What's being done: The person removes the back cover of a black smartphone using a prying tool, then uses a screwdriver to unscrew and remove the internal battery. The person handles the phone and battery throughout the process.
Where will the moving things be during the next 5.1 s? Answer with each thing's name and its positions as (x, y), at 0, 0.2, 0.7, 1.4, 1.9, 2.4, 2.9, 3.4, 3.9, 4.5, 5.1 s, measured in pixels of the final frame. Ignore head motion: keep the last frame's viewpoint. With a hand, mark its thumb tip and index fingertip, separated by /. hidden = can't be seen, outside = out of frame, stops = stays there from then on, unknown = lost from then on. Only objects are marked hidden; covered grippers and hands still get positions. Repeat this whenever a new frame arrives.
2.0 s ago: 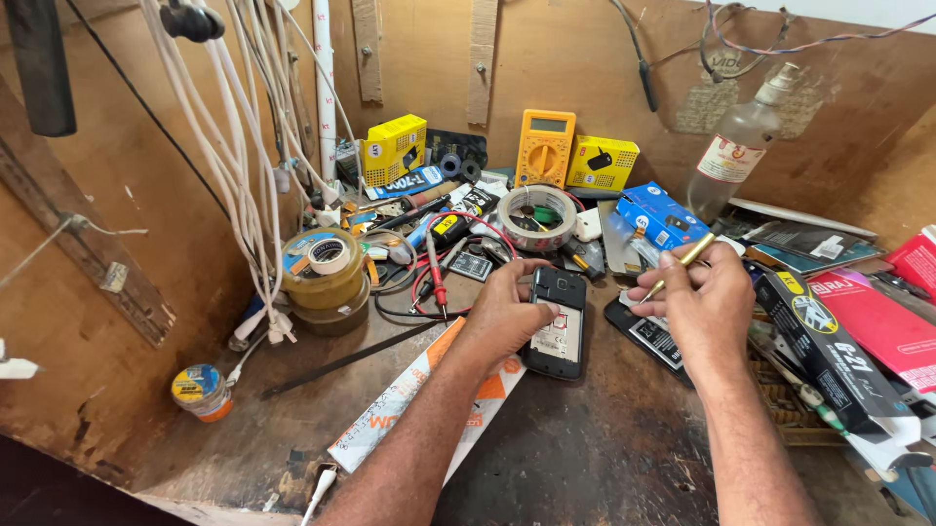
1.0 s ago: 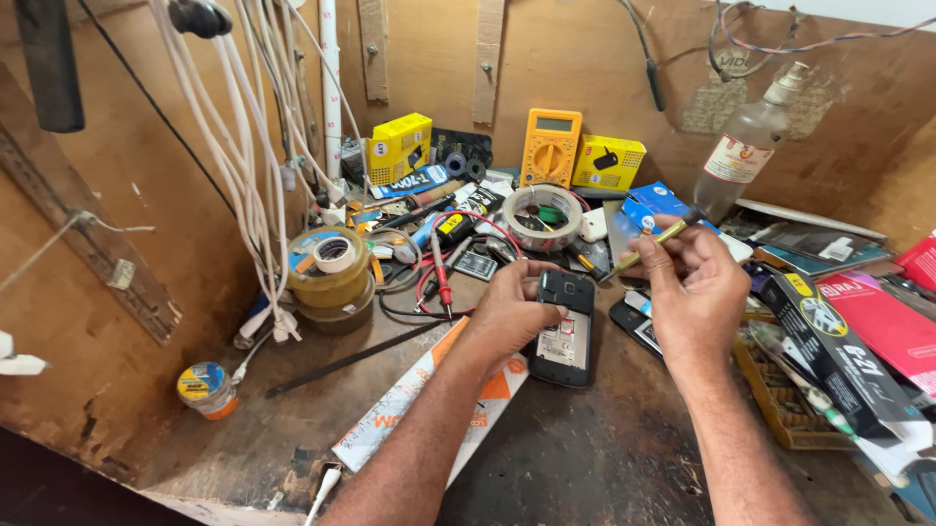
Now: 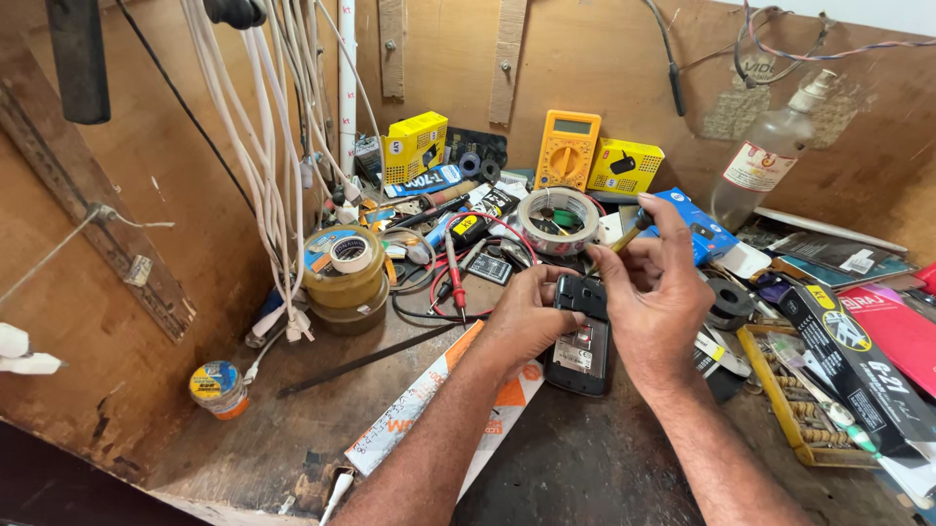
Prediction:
gold precision screwdriver: (620, 244) (622, 243) (622, 243) (619, 243) (613, 249) (606, 248) (620, 256) (611, 256) (609, 265) (605, 268) (598, 270)
left hand: (580, 321)/(577, 280) (581, 321)/(578, 281) (579, 322)/(574, 282) (578, 322)/(571, 281) (580, 325)/(583, 294) (578, 325)/(580, 293) (582, 325)/(584, 291) (582, 298)/(580, 286) stops
right hand: (599, 250)/(644, 198) (603, 249)/(644, 197) (595, 249)/(636, 200) (595, 255)/(633, 204) (602, 244)/(620, 236) (606, 261)/(607, 252) (628, 267)/(622, 261) (619, 273)/(621, 256) (618, 281)/(612, 273) (630, 286)/(615, 278) (615, 285)/(615, 277)

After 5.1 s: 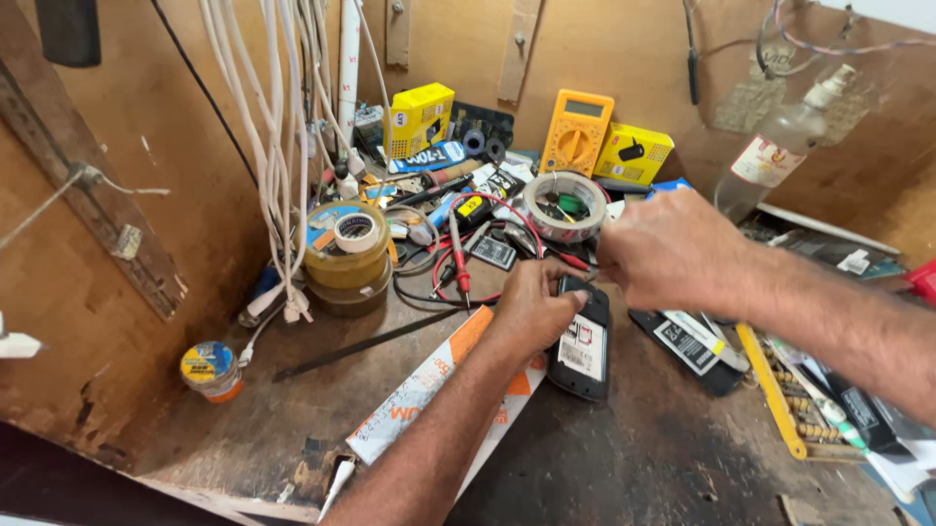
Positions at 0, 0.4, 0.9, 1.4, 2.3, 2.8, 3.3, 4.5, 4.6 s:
gold precision screwdriver: (608, 263) (609, 268) (639, 258) (621, 240) (636, 241) (635, 243) (641, 244) (640, 235) (640, 234)
right hand: (626, 279)/(625, 271) (631, 285)/(617, 273) (609, 260)/(620, 205) (600, 239)/(644, 193) (619, 244)/(661, 196) (629, 231)/(666, 192) (643, 233)/(674, 188) (637, 227)/(686, 182) (634, 225)/(685, 178)

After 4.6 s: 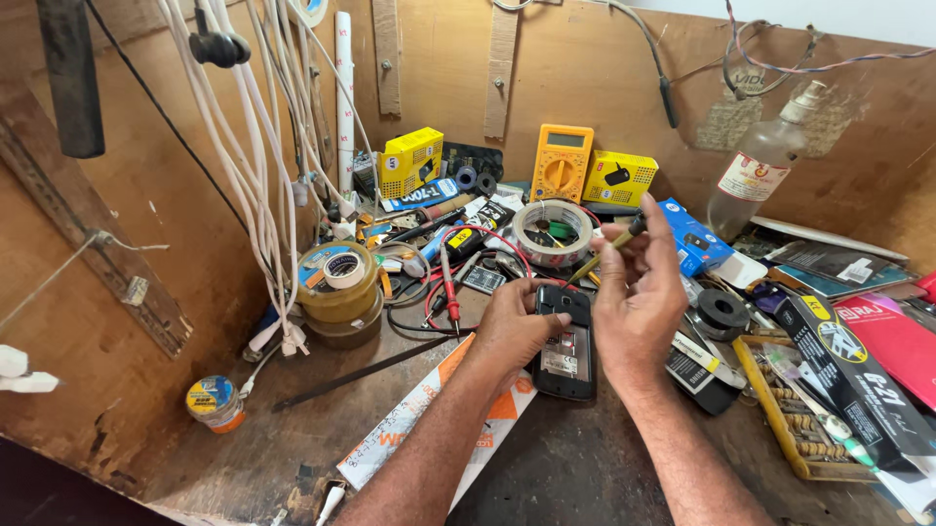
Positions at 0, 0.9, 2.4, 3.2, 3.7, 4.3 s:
black smartphone with open back: (565, 343) (566, 343) (562, 332) (544, 307) (556, 294) (575, 314)
gold precision screwdriver: (605, 251) (598, 244) (669, 269) (637, 283) (663, 279) (676, 273)
left hand: (566, 321)/(561, 292) (568, 321)/(560, 292) (565, 309)/(558, 295) (541, 280)/(552, 278) (567, 290)/(562, 239) (549, 322)/(589, 310)
right hand: (599, 243)/(641, 196) (577, 250)/(624, 202) (665, 260)/(725, 225) (626, 285)/(649, 265) (648, 269)/(662, 261) (657, 267)/(676, 262)

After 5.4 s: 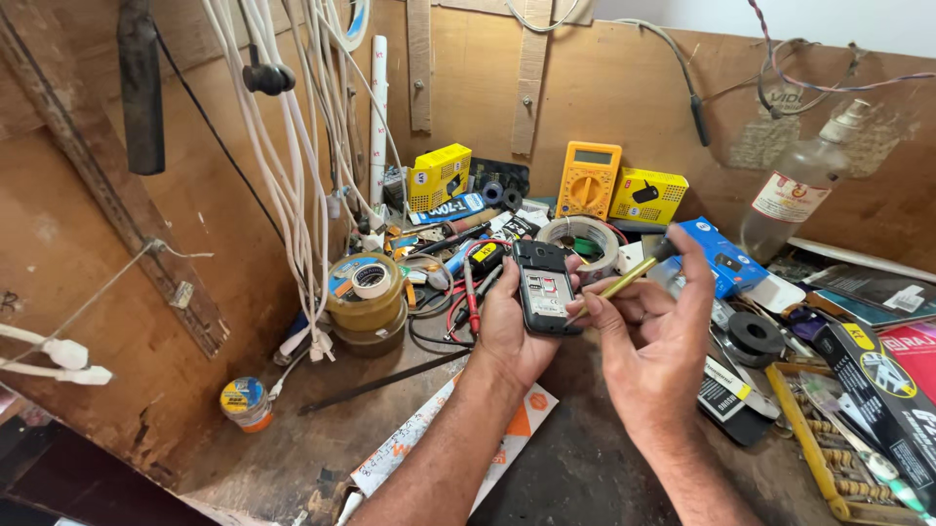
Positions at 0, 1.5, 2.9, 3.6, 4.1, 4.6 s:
gold precision screwdriver: (622, 282) (591, 362) (585, 309) (575, 315) stops
left hand: (503, 253)/(558, 243) (528, 258)/(568, 258) (507, 269)/(560, 267) (500, 270)/(549, 261) stops
right hand: (590, 297)/(669, 229) (582, 362)/(588, 347) (564, 302)/(606, 261) (560, 314)/(599, 269) (561, 313)/(601, 264) (558, 316)/(597, 259)

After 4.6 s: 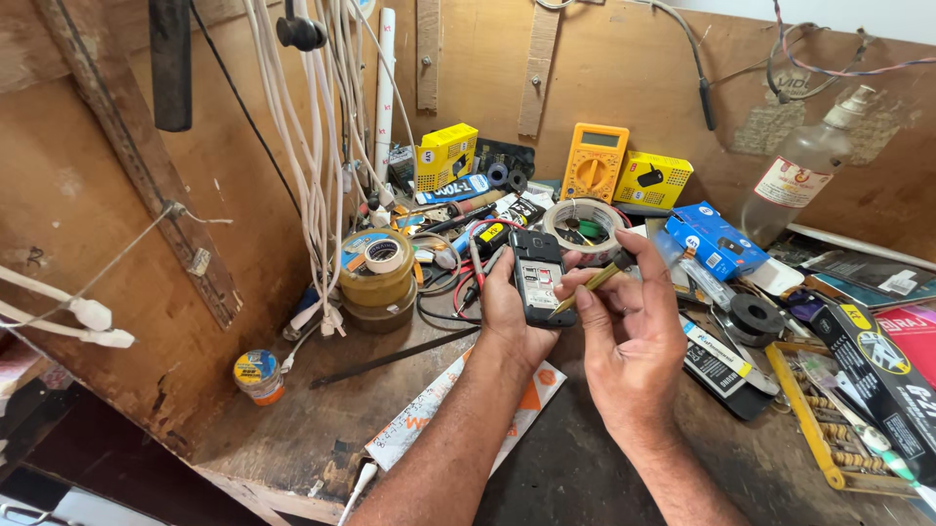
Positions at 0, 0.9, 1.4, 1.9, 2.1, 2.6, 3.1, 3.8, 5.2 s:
black smartphone with open back: (543, 279) (548, 266) (545, 268) (544, 270) (549, 268) (561, 263) (629, 310) (606, 337) (597, 334)
gold precision screwdriver: (592, 283) (627, 292) (599, 295) (607, 286) (650, 278) (631, 310) (722, 271) (700, 244) (649, 240)
left hand: (506, 245)/(559, 239) (505, 235)/(567, 223) (504, 237)/(565, 228) (502, 237)/(563, 229) (505, 241)/(572, 234) (524, 230)/(556, 214) (610, 271)/(617, 266) (617, 300)/(621, 278) (601, 297)/(609, 270)
right hand: (576, 289)/(618, 232) (621, 293)/(680, 248) (585, 301)/(622, 260) (587, 295)/(638, 237) (629, 285)/(704, 232) (580, 304)/(590, 308) (668, 278)/(666, 266) (692, 237)/(691, 230) (632, 243)/(680, 197)

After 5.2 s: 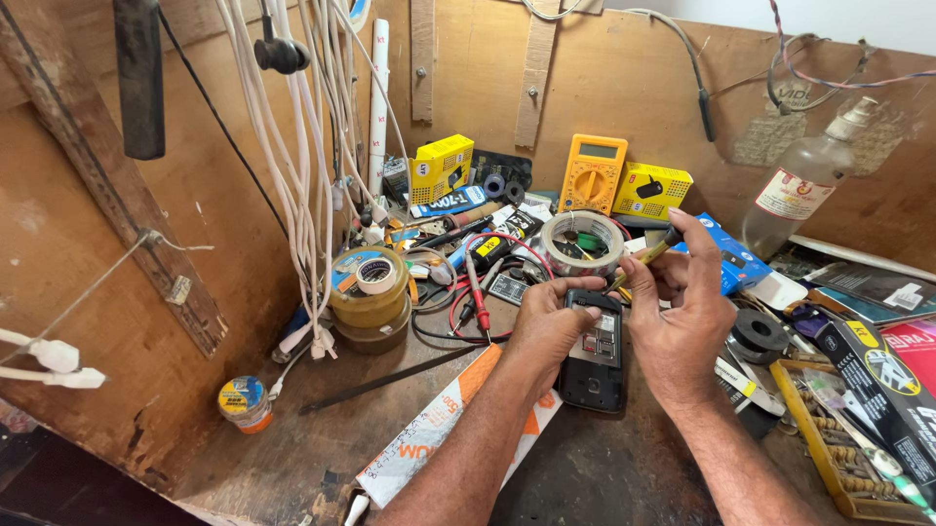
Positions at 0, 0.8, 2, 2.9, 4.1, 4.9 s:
gold precision screwdriver: (645, 259) (636, 263) (644, 265) (649, 268) (644, 274) (646, 297)
left hand: (598, 314)/(605, 286) (597, 317)/(603, 286) (597, 319)/(605, 288) (599, 322)/(606, 292) (600, 329)/(608, 301) (605, 333)/(613, 307)
right hand: (627, 261)/(676, 215) (613, 271)/(660, 217) (620, 274)/(670, 219) (618, 276)/(674, 221) (629, 292)/(648, 280) (648, 311)/(646, 301)

